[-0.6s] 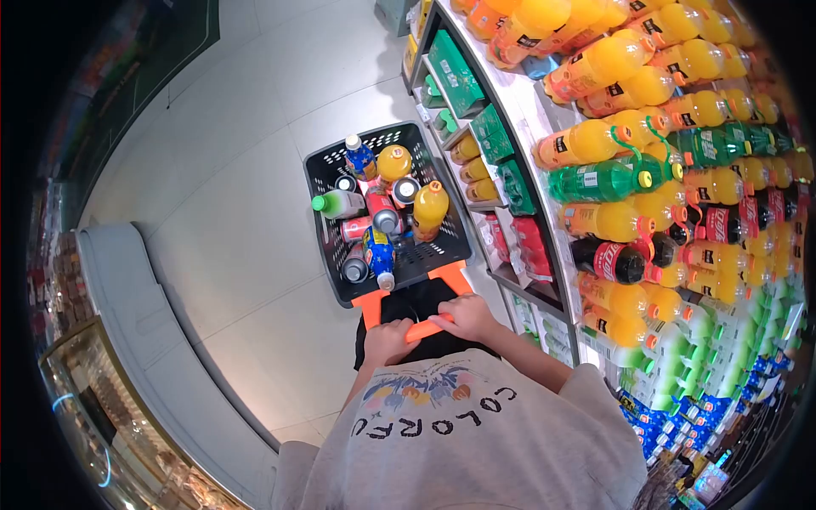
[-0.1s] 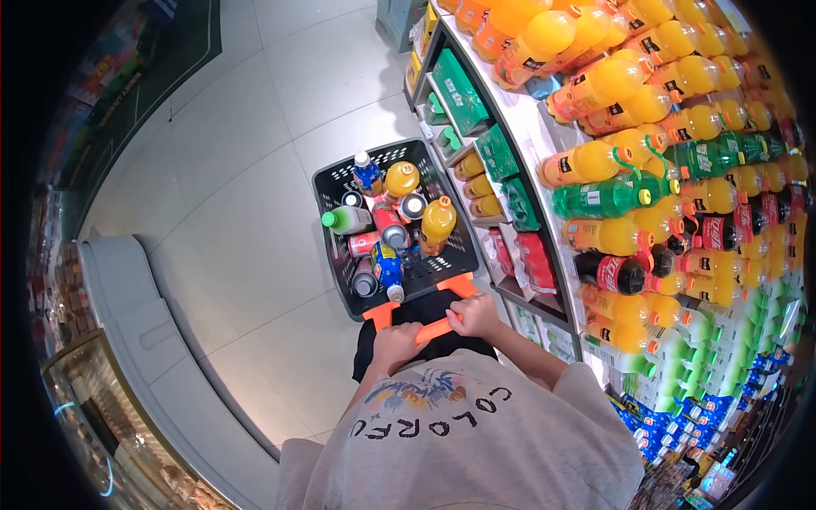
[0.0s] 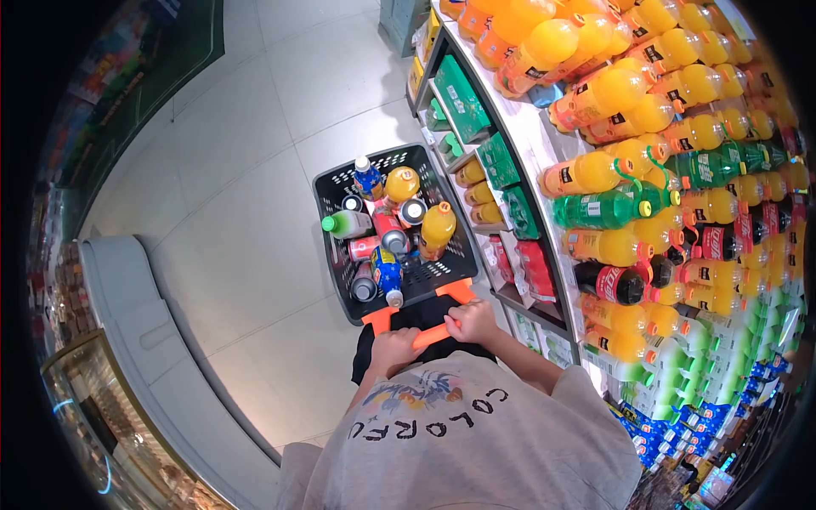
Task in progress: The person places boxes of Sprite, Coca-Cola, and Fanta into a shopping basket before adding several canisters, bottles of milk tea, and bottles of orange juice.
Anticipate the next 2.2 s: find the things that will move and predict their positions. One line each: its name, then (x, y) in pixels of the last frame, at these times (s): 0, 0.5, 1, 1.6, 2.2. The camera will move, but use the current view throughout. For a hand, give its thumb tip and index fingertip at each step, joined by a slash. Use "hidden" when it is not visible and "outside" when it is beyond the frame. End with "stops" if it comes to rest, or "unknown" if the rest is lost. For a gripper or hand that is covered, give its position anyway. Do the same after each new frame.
black wheeled shopping basket with orange handle, filled with drinks: (394, 233) (394, 200) (380, 154) (345, 91) (343, 85)
left hand: (425, 345)/(414, 338) (412, 313)/(400, 306) (391, 255)/(377, 250) (361, 176)/(348, 171) (342, 152)/(342, 149)
right hand: (448, 319)/(460, 323) (435, 287)/(449, 292) (411, 226)/(427, 230) (397, 69)/(401, 67) (376, 71)/(382, 63)

